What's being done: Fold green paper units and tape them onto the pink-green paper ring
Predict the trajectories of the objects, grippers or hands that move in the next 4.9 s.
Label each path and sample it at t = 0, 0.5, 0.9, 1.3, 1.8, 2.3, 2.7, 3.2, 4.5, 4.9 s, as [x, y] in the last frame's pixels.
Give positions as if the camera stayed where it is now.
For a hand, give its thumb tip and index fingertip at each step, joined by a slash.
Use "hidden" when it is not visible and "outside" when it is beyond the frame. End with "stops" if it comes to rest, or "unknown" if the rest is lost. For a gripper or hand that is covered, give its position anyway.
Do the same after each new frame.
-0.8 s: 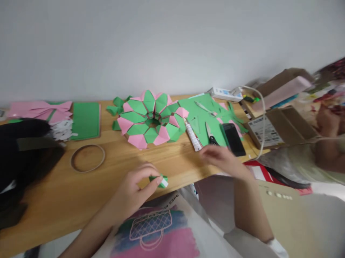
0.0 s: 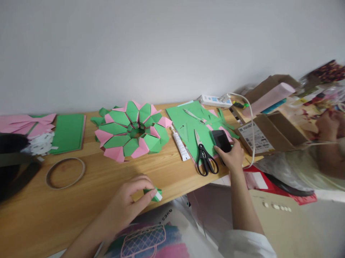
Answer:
right hand: [214, 146]/[229, 137] [221, 149]/[227, 138] [235, 161]/[237, 148] [228, 160]/[230, 146] [234, 163]/[237, 151] [233, 164]/[237, 153] [225, 155]/[232, 142] [227, 154]/[233, 142] [231, 156]/[232, 150] [229, 150]/[233, 146]

